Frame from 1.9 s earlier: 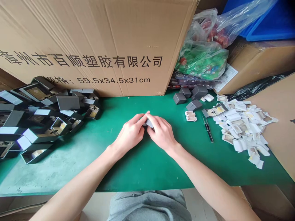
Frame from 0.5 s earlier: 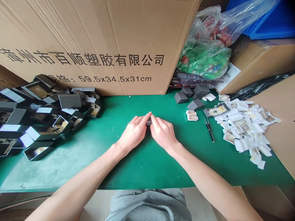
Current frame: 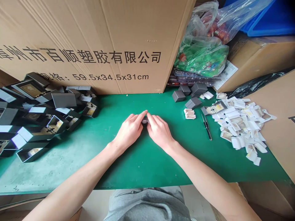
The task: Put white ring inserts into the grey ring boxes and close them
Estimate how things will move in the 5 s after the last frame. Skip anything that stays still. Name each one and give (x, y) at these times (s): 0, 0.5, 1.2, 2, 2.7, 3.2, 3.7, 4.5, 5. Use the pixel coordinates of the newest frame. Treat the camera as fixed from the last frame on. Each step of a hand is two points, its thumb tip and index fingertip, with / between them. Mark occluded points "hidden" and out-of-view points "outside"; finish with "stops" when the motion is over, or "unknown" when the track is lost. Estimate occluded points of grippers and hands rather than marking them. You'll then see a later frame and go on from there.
grey ring box: (145, 120) (144, 121) (144, 123) (145, 123) (145, 122) (137, 115) (137, 114) (135, 112) (135, 112)
white ring insert: (190, 114) (190, 114) (190, 114) (190, 114) (190, 114) (190, 114) (168, 117) (150, 118) (150, 118)
left hand: (139, 123)/(147, 112) (138, 123)/(147, 112) (140, 124)/(149, 112) (139, 124)/(148, 112) (139, 124)/(148, 112) (130, 118)/(135, 112) (139, 114)/(137, 113) (133, 107)/(137, 110) (131, 105)/(137, 109)
right hand: (150, 122)/(145, 114) (149, 122)/(144, 115) (148, 122)/(145, 116) (150, 123)/(145, 117) (150, 123)/(144, 116) (163, 112)/(161, 105) (164, 115)/(159, 113) (154, 121)/(149, 113) (154, 121)/(150, 111)

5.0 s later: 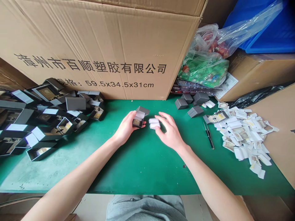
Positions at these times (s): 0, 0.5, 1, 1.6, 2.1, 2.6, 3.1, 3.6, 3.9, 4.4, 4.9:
grey ring box: (140, 117) (142, 117) (150, 120) (150, 119) (150, 119) (152, 120) stops
left hand: (136, 111)/(142, 114) (140, 113)/(144, 115) (148, 120)/(151, 116) (148, 122)/(151, 113) (147, 124)/(149, 110) (150, 127)/(151, 112) (152, 129)/(150, 112) (151, 129)/(150, 115) (151, 132)/(150, 115) stops
right hand: (158, 126)/(154, 117) (156, 129)/(153, 122) (153, 130)/(148, 125) (153, 130)/(147, 124) (155, 125)/(157, 123) (155, 124)/(155, 123) (154, 125)/(154, 121) (152, 128)/(153, 120) (151, 128)/(152, 119) (152, 126)/(153, 122) (152, 126)/(151, 122)

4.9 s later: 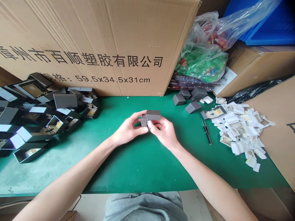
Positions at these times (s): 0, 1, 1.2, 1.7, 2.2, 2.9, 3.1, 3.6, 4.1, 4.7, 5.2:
grey ring box: (149, 117) (149, 117) (148, 117) (147, 115) (143, 112) (146, 114) stops
white ring insert: (149, 124) (149, 124) (149, 124) (148, 122) (146, 118) (145, 119) stops
left hand: (148, 129)/(147, 112) (149, 131)/(147, 112) (149, 130)/(146, 111) (148, 129)/(145, 110) (147, 124)/(146, 110) (144, 122)/(149, 115) (145, 122)/(149, 115) (144, 126)/(148, 115) (146, 127)/(149, 113) (148, 127)/(149, 113) (148, 129)/(148, 114)
right hand: (148, 124)/(147, 119) (149, 124)/(148, 119) (149, 123)/(149, 119) (150, 124)/(150, 122) (150, 124)/(148, 119) (153, 124)/(148, 122) (152, 126)/(147, 122) (153, 126)/(146, 122) stops

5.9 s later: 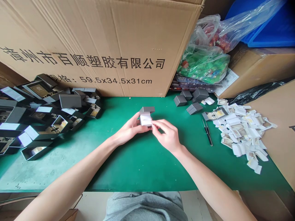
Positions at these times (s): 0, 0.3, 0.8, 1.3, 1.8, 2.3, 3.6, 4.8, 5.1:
grey ring box: (146, 115) (147, 115) (147, 116) (147, 116) (147, 119) (150, 121) (150, 121) (148, 116) (146, 119)
white ring insert: (146, 120) (146, 120) (146, 121) (146, 121) (146, 124) (149, 128) (149, 127) (148, 122) (146, 126)
left hand: (148, 127)/(150, 113) (146, 126)/(149, 109) (146, 127)/(146, 108) (149, 126)/(151, 114) (149, 127)/(151, 111) (149, 125)/(153, 114) (148, 121)/(152, 117) (149, 124)/(149, 114) (150, 125)/(149, 112)
right hand: (155, 126)/(149, 124) (154, 127)/(149, 124) (154, 127)/(149, 126) (155, 127)/(150, 126) (154, 122)/(155, 120) (152, 123)/(150, 120) (151, 125)/(150, 118) (153, 122)/(151, 120) (152, 124)/(151, 124)

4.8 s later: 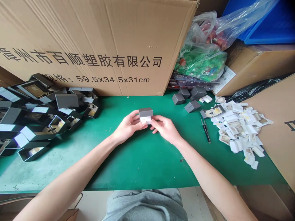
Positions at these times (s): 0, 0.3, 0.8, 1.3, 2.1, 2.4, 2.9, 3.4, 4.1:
grey ring box: (146, 115) (144, 118) (146, 116) (146, 117) (147, 120) stops
white ring insert: (146, 120) (145, 125) (146, 123) (146, 122) (146, 127) (146, 128) (148, 126) stops
left hand: (147, 123)/(147, 113) (148, 123)/(147, 111) (145, 120)/(149, 111) (148, 123)/(148, 110) (148, 122)/(151, 117) (148, 124)/(149, 118) (149, 123)/(151, 116) (147, 120)/(151, 116) (147, 118)/(150, 119)
right hand: (151, 121)/(149, 118) (150, 123)/(149, 123) (150, 122)/(150, 123) (151, 123)/(149, 119) (148, 126)/(147, 121) (148, 130)/(146, 121) (149, 127)/(148, 117) (150, 123)/(147, 120) (151, 121)/(148, 119)

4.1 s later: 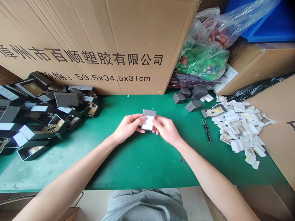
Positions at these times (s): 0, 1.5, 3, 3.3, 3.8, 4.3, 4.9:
grey ring box: (148, 120) (145, 117) (140, 123) (146, 121) (147, 120) stops
white ring insert: (147, 125) (144, 122) (138, 128) (146, 124) (148, 124) stops
white lid liner: hidden (226, 114) (156, 115) (157, 114) (154, 114) (156, 115) (151, 116)
left hand: (147, 117)/(150, 118) (144, 118)/(143, 121) (143, 118)/(145, 119) (145, 119)/(148, 117) (147, 121)/(149, 115) (148, 122)/(150, 115) (148, 122)/(150, 113)
right hand: (152, 120)/(148, 119) (220, 115)/(222, 113) (159, 115)/(158, 112) (158, 115)/(159, 112) (159, 118)/(155, 115) (159, 118)/(158, 112) (157, 118)/(155, 117)

